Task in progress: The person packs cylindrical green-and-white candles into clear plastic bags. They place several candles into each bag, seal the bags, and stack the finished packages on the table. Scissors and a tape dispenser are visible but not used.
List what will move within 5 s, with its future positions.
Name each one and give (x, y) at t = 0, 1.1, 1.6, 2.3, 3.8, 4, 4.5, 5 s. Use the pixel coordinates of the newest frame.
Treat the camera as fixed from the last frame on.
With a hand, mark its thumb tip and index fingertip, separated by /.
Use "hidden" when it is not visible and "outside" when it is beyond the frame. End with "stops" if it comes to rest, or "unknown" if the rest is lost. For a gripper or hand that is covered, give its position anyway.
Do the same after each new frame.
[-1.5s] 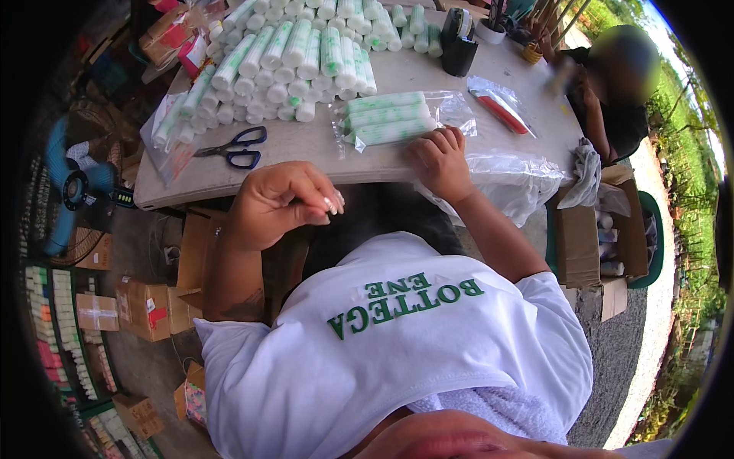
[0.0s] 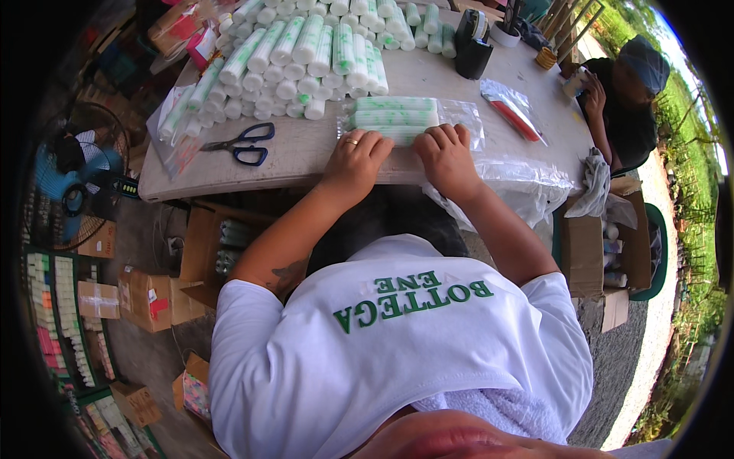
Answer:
left hand: (379, 153)/(388, 146) (400, 158)/(409, 145) (408, 156)/(411, 139) (408, 143)/(409, 128) (410, 143)/(407, 130) (410, 143)/(408, 129) (357, 157)/(351, 137) (355, 179)/(360, 168)
right hand: (420, 150)/(420, 144) (429, 152)/(430, 144) (479, 35)/(484, 43) (438, 139)/(445, 136) (474, 60)/(476, 63) (473, 62)/(478, 60) (411, 154)/(406, 118) (412, 168)/(401, 135)

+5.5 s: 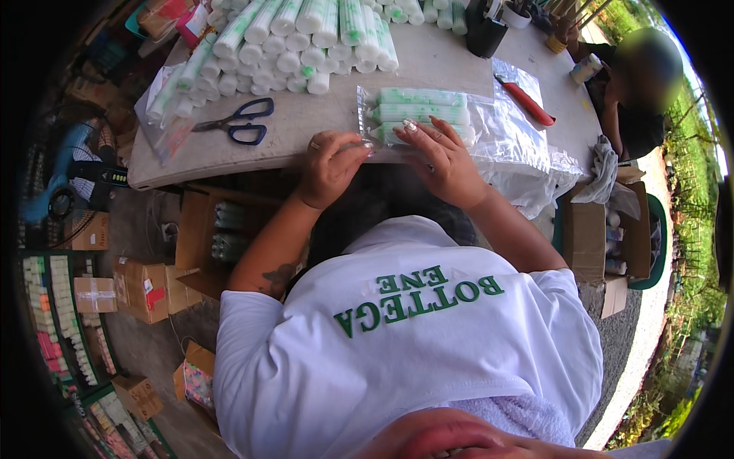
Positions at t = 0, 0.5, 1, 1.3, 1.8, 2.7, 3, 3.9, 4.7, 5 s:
clear plastic bag of three green-and-white candles: (421, 114) (416, 114) (416, 115) (417, 111) (415, 112) (429, 132) (425, 154) (424, 89) (427, 86) (430, 88)
left hand: (364, 155)/(366, 149) (360, 153)/(364, 145) (367, 154)/(368, 145) (369, 150)/(363, 142) (362, 140)/(358, 138) (408, 129)/(390, 106) (407, 164)/(396, 133) (425, 94)/(413, 56) (425, 89)/(416, 57) (410, 38)/(417, 23)
right hand: (414, 157)/(406, 128) (405, 156)/(394, 130) (393, 148)/(383, 120) (395, 145)/(386, 115) (384, 156)/(390, 142) (436, 161)/(423, 170) (433, 177)/(421, 161) (487, 33)/(490, 19) (512, 56)/(504, 8) (439, 95)/(455, 49)

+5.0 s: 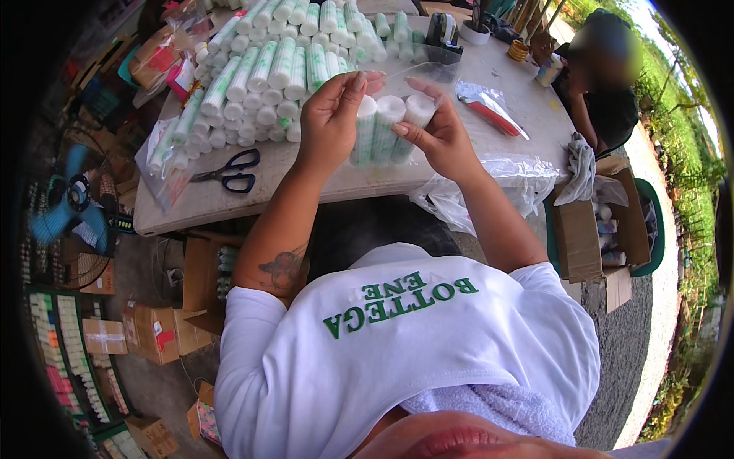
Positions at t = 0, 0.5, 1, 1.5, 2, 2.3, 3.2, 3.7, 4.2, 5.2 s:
left hand: (361, 83)/(369, 66) (381, 111)/(336, 73) (380, 109)/(364, 68) (361, 52)/(374, 34) (372, 111)/(323, 68) (374, 111)/(356, 78) (368, 62)/(374, 45) (360, 75)/(369, 62) (352, 79)/(361, 73) (365, 97)/(373, 96)
right hand: (398, 129)/(409, 82) (397, 114)/(441, 75) (396, 113)/(421, 71) (395, 111)/(409, 73) (393, 112)/(424, 67) (392, 114)/(414, 72) (398, 70)/(393, 46) (406, 68)/(395, 67) (393, 90)/(388, 79) (402, 83)/(395, 79)

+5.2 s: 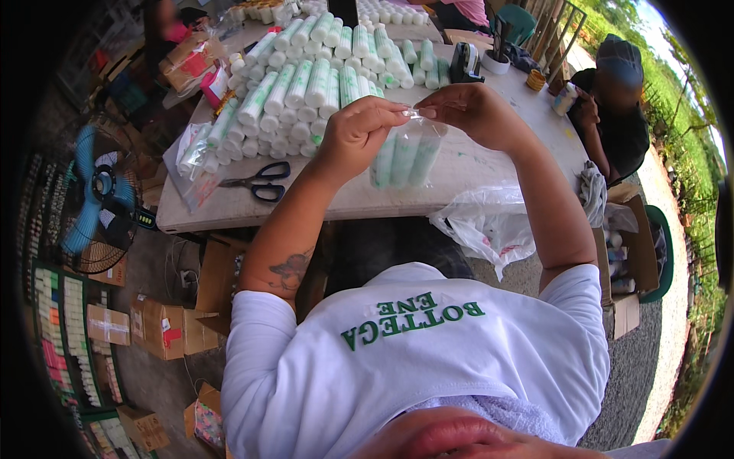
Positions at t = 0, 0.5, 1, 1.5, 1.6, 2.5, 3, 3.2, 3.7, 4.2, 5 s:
clear plastic bag of three green-and-white candles: (405, 153) (403, 155) (404, 156) (404, 155) (405, 156) (413, 146) (419, 144) (421, 144) (417, 150) (420, 141) (425, 139)
left hand: (394, 123)/(402, 122) (391, 121)/(400, 111) (393, 121)/(398, 117) (373, 129)/(392, 118) (384, 132)/(398, 112) (411, 138)/(416, 127) (417, 136)/(422, 124) (421, 135)/(425, 122) (423, 138)/(428, 124) (413, 139)/(421, 113) (420, 144)/(411, 119)
right hand: (428, 112)/(422, 108) (426, 121)/(425, 114) (435, 130)/(430, 123) (445, 138)/(430, 122) (444, 140)/(429, 123) (491, 72)/(493, 82) (466, 79)/(467, 84) (477, 86)/(478, 88) (440, 117)/(452, 119) (484, 74)/(483, 75) (482, 81)/(480, 89)

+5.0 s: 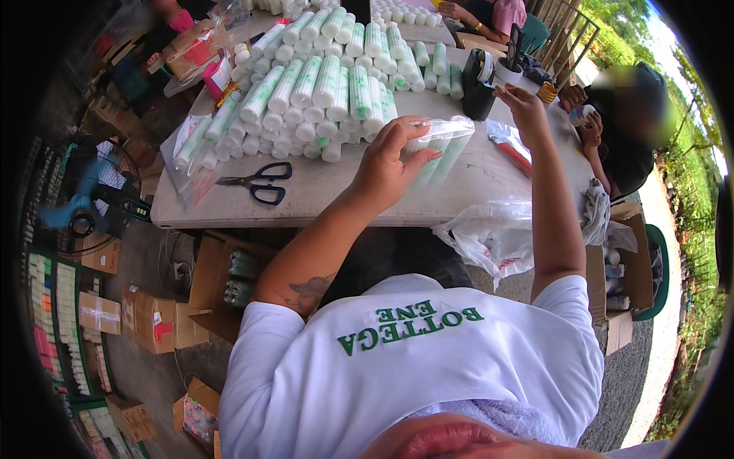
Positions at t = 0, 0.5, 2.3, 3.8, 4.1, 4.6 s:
clear plastic bag of three green-and-white candles: (436, 150) (433, 146) (430, 147) (401, 159) stops
left hand: (430, 154)/(423, 128) (436, 152)/(428, 128) (441, 162)/(428, 119) (382, 152)/(359, 128) (387, 157)/(364, 131) (389, 155)/(366, 130)
right hand: (494, 91)/(492, 99) (436, 128)/(456, 141) (425, 141)/(441, 150) (449, 180)/(449, 153) (448, 173)/(452, 154) (447, 166)/(455, 152)

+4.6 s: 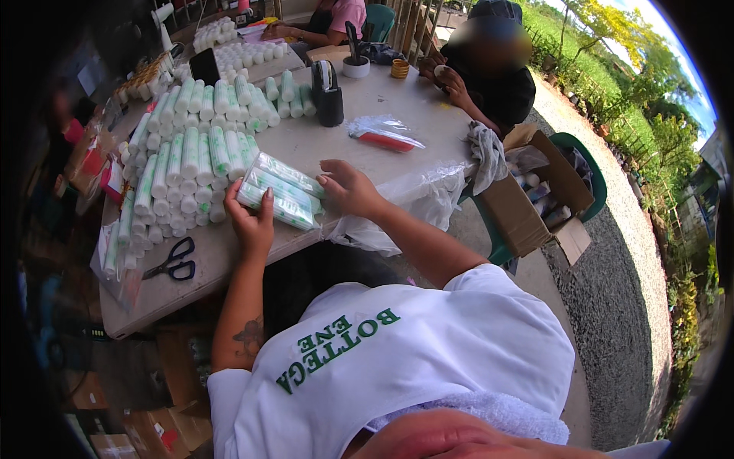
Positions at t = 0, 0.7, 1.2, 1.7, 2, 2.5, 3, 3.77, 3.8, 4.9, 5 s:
clear plastic bag of three green-and-white candles: (282, 192) (283, 192) (285, 190) (285, 191) (286, 192) (286, 191) (277, 171) (309, 181) (307, 180) (189, 374) (211, 369)
left hand: (266, 193)/(240, 181) (272, 193)/(244, 180) (273, 193)/(246, 179) (275, 191)/(244, 179) (275, 192)/(246, 179) (274, 191)/(247, 177) (276, 174)/(248, 149) (282, 221)/(274, 192) (277, 222)/(262, 189) (175, 374)/(180, 370) (200, 366)/(202, 367)
right hand: (319, 179)/(324, 163) (322, 180)/(325, 165) (322, 178)/(327, 164) (323, 178)/(327, 162) (323, 177)/(327, 163) (322, 178)/(326, 163) (336, 158)/(331, 151) (336, 181)/(314, 165) (334, 182)/(314, 163) (289, 214)/(285, 210) (289, 215)/(285, 211)

